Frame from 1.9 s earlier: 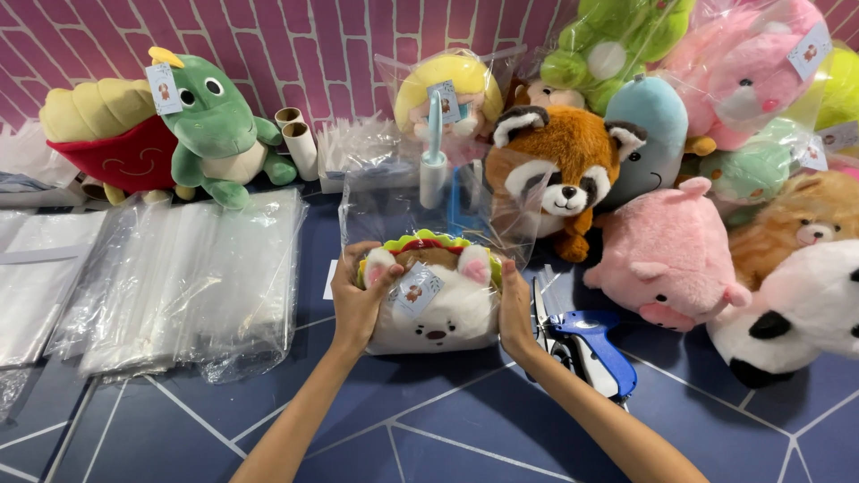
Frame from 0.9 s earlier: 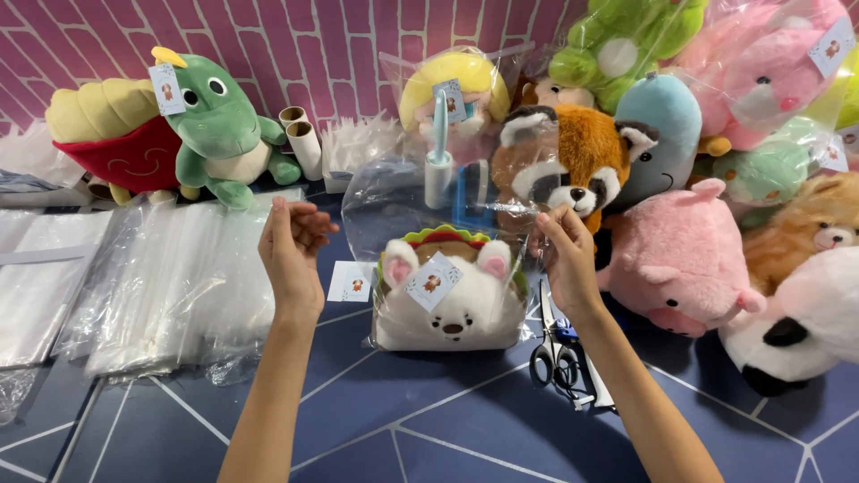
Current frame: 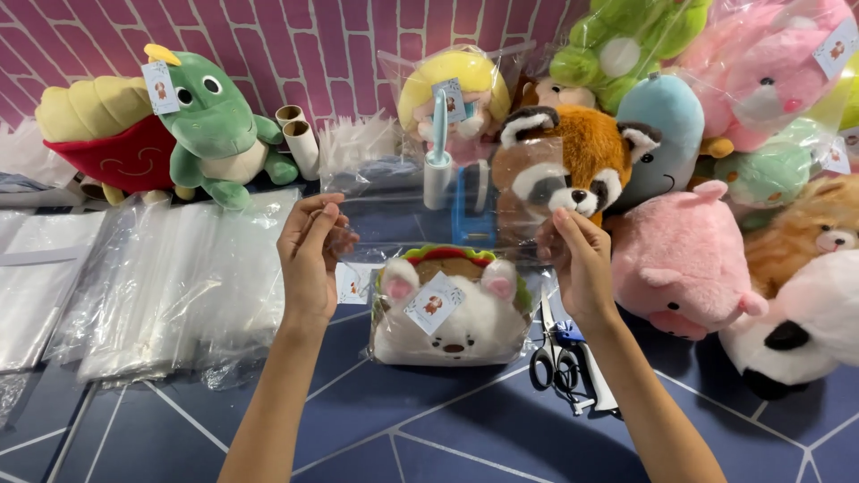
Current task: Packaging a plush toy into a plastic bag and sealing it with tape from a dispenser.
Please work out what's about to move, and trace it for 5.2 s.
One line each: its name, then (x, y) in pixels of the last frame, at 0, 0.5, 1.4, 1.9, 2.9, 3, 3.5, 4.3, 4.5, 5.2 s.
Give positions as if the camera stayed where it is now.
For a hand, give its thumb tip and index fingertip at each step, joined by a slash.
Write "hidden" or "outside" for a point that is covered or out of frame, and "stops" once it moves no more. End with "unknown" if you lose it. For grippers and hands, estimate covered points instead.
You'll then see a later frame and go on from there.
burger plush toy in clear plastic bag: (447, 290) (446, 291) (446, 292) (450, 287) (421, 280) (420, 282) (417, 270) (425, 270) stops
left hand: (330, 207)/(338, 197) (337, 210)/(336, 201) (328, 237)/(332, 184) (369, 236)/(374, 224) (353, 236)/(384, 239) (359, 226)/(397, 229) (315, 210)/(344, 201) (330, 224)/(325, 198) (328, 227)/(329, 203) (329, 220)/(326, 211)
right hand: (560, 212)/(544, 235) (549, 212)/(531, 226) (542, 215)/(531, 221) (563, 202)/(535, 191) (603, 215)/(571, 227) (543, 224)/(549, 210) (507, 223)/(500, 214) (529, 211)/(531, 214) (531, 205)/(532, 208) (515, 221)/(517, 208)

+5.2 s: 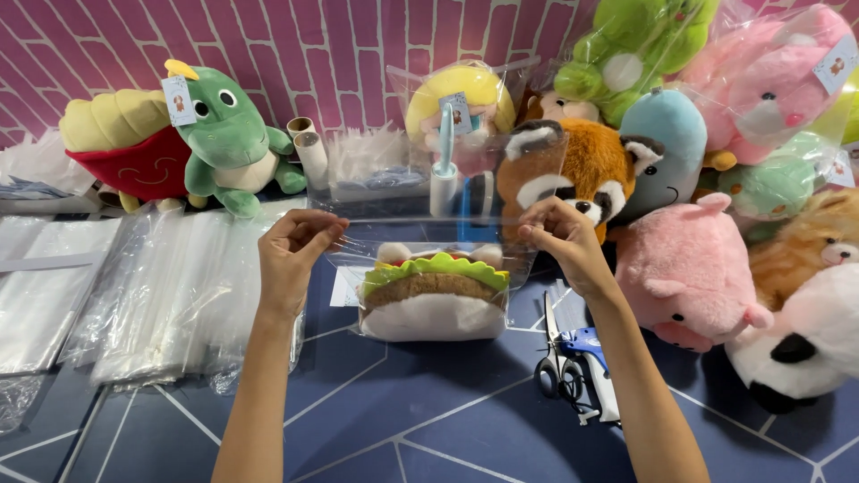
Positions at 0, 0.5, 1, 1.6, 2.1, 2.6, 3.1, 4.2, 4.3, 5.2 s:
left hand: (339, 228)/(336, 219) (337, 237)/(332, 214) (329, 228)/(332, 242) (316, 229)/(333, 236) (331, 233)/(338, 219) (345, 262)/(319, 185) (343, 248)/(335, 232) (335, 244)/(327, 238) (336, 243)/(329, 235) (328, 232)/(323, 225)
right hand: (520, 230)/(522, 217) (530, 223)/(533, 211) (529, 231)/(524, 229) (539, 224)/(529, 226) (544, 230)/(523, 186) (511, 241)/(511, 233) (516, 262)/(511, 232) (519, 234)/(515, 222) (519, 232)/(519, 226) (529, 237)/(534, 223)

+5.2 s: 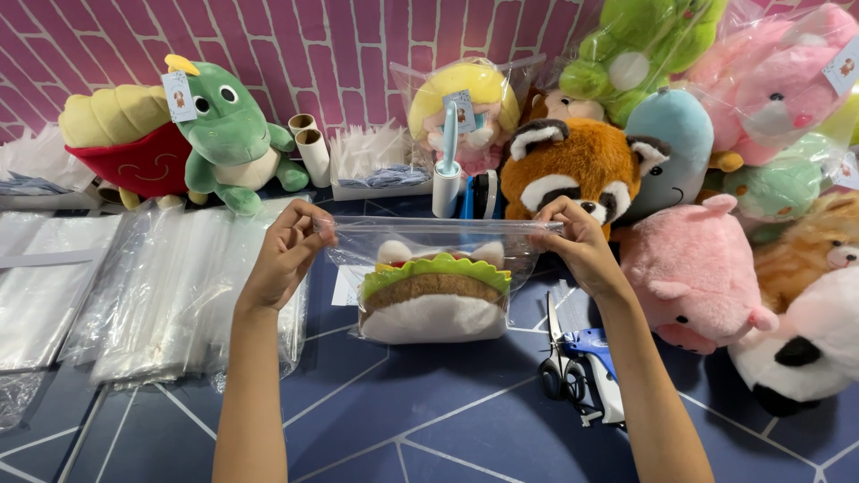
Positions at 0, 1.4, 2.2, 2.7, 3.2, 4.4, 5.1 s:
left hand: (330, 231)/(325, 224) (328, 226)/(325, 212) (324, 238)/(329, 247) (317, 225)/(331, 218) (320, 214)/(306, 213) (330, 218)/(331, 208) (325, 213)/(326, 219)

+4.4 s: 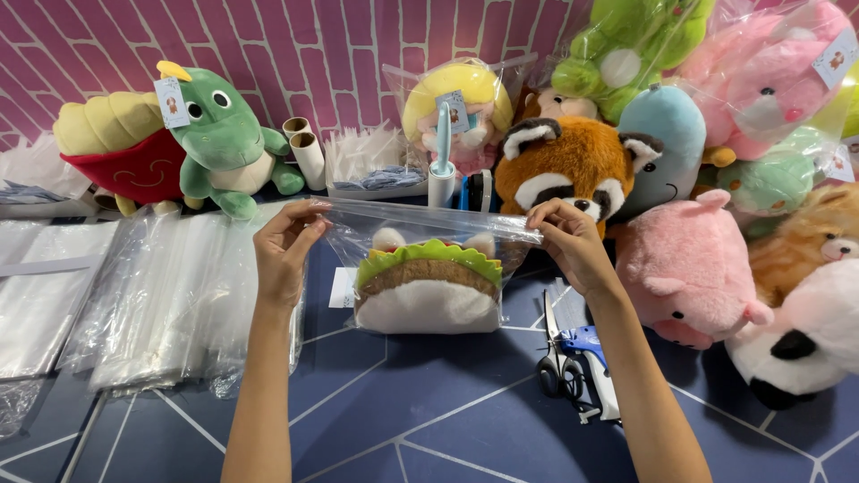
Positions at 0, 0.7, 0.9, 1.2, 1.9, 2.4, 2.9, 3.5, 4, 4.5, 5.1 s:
left hand: (324, 221)/(325, 211) (319, 217)/(319, 223) (316, 221)/(326, 228) (313, 224)/(326, 233) (335, 236)/(325, 218) (330, 227)/(315, 203) (329, 227)/(319, 214) (319, 233)/(317, 223) (317, 229)/(320, 219) (318, 232)/(326, 238) (307, 230)/(329, 237)
right hand: (532, 224)/(533, 224) (533, 233)/(529, 230) (536, 231)/(528, 229) (540, 221)/(528, 222) (518, 234)/(518, 212) (516, 230)/(525, 201) (519, 225)/(518, 213) (523, 228)/(521, 218) (521, 231)/(521, 222) (524, 229)/(515, 228) (530, 228)/(511, 232)

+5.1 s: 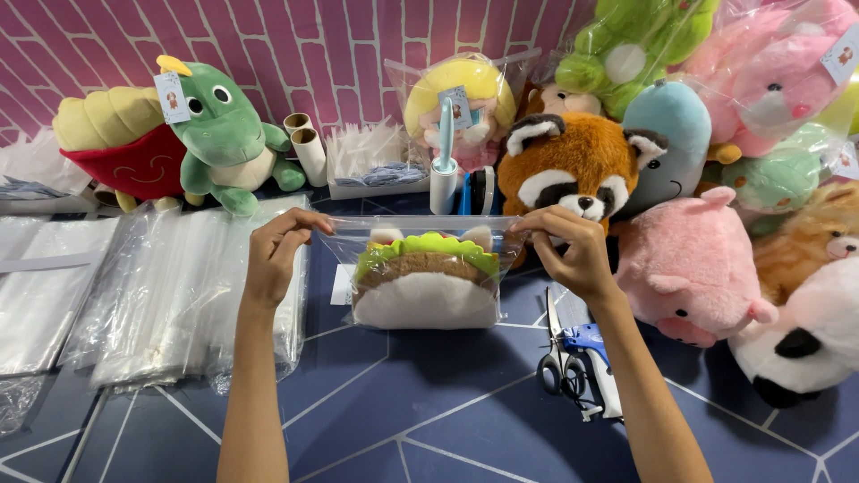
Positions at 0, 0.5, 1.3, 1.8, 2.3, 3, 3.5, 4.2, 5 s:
left hand: (307, 227)/(329, 234) (324, 230)/(325, 218) (329, 231)/(329, 230) (323, 222)/(330, 224) (324, 227)/(333, 228) (322, 218)/(327, 220) (325, 225)/(326, 226) (319, 217)/(323, 217) (334, 227)/(322, 216)
right hand: (532, 225)/(513, 229) (523, 223)/(515, 222) (529, 216)/(520, 221) (530, 213)/(516, 223) (533, 218)/(521, 221) (528, 220)/(516, 223) (528, 216)/(518, 225) (524, 217)/(513, 231) (513, 223)/(517, 225)

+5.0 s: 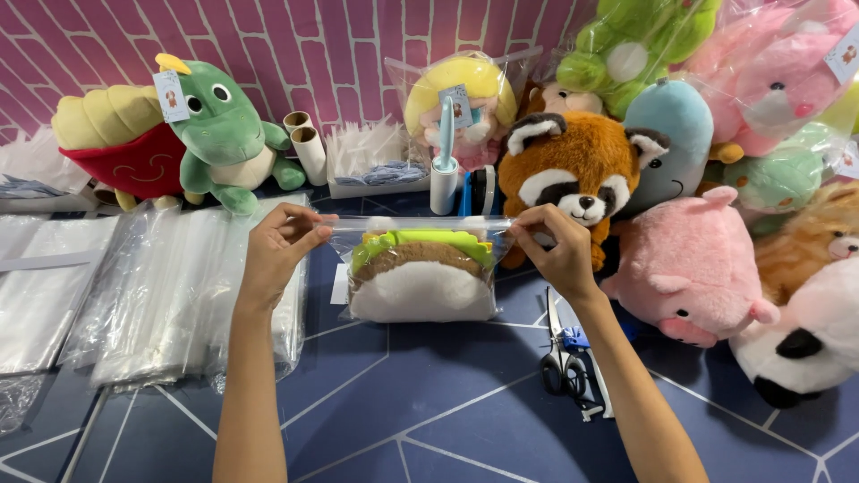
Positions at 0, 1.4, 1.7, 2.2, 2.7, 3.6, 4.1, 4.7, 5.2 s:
burger plush toy in clear plastic bag: (421, 271) (429, 266) (426, 266) (427, 267) (429, 268) (427, 270) (437, 271) (389, 275) (382, 277)
left hand: (333, 227)/(321, 216) (331, 220)/(328, 223) (323, 217)/(319, 222) (329, 225)/(326, 224) (323, 223)/(321, 225) (321, 233)/(318, 209) (455, 291)/(456, 222) (406, 291)/(396, 237) (402, 294)/(388, 243)
right hand: (514, 223)/(518, 225) (521, 215)/(526, 221) (519, 218)/(525, 225) (520, 217)/(520, 223) (515, 216)/(519, 220) (514, 219)/(513, 221) (517, 220)/(517, 221) (518, 216)/(506, 204) (481, 236)/(490, 237)

